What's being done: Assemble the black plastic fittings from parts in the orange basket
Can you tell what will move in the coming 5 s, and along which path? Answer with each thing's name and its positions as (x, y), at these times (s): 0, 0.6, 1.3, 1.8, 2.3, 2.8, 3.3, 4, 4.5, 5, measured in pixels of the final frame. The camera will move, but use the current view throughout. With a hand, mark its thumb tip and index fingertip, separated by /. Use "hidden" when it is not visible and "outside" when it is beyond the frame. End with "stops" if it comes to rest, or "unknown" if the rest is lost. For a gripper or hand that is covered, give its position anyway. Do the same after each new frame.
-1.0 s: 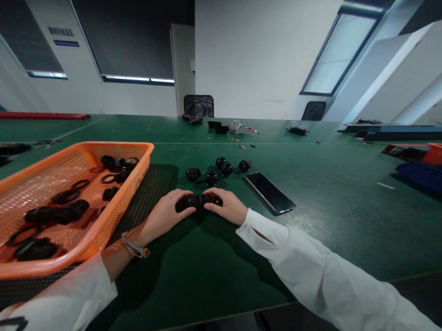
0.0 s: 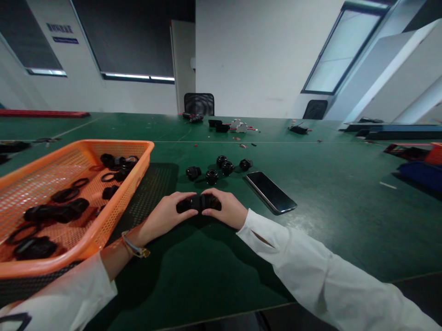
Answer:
right hand: (202, 213)/(199, 197) (203, 211)/(200, 199) (203, 208)/(200, 207) (204, 209)/(199, 195) (203, 213)/(199, 202) (202, 210)/(200, 204) (202, 206)/(199, 201) (202, 211)/(198, 197) (203, 208)/(200, 200) (202, 203)/(201, 209)

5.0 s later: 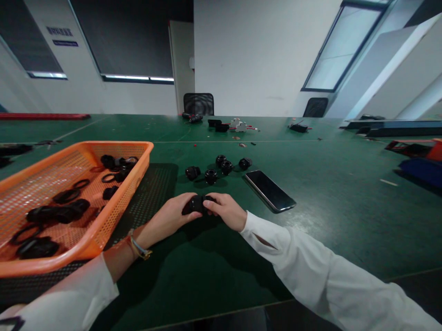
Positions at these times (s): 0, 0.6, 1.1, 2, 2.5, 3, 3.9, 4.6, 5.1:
left hand: (199, 213)/(200, 200) (198, 208)/(199, 201) (199, 210)/(199, 200) (199, 209)/(200, 203) (199, 209)/(199, 200) (197, 198)/(195, 202) (198, 199)/(196, 202) (199, 201)/(198, 203) (197, 203)/(198, 199)
right hand: (201, 203)/(201, 208) (202, 208)/(199, 194) (201, 206)/(199, 200) (202, 211)/(198, 197) (201, 204)/(200, 201) (200, 206)/(196, 190) (200, 206)/(197, 190) stops

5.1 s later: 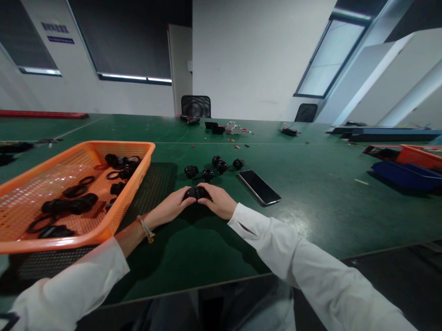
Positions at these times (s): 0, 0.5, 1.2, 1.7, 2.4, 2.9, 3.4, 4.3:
right hand: (198, 200)/(195, 190) (197, 188)/(200, 199) (196, 200)/(192, 188) (197, 196)/(194, 193) (198, 200)/(195, 190) (199, 195)/(197, 197) (198, 192)/(197, 195) (197, 193)/(196, 198)

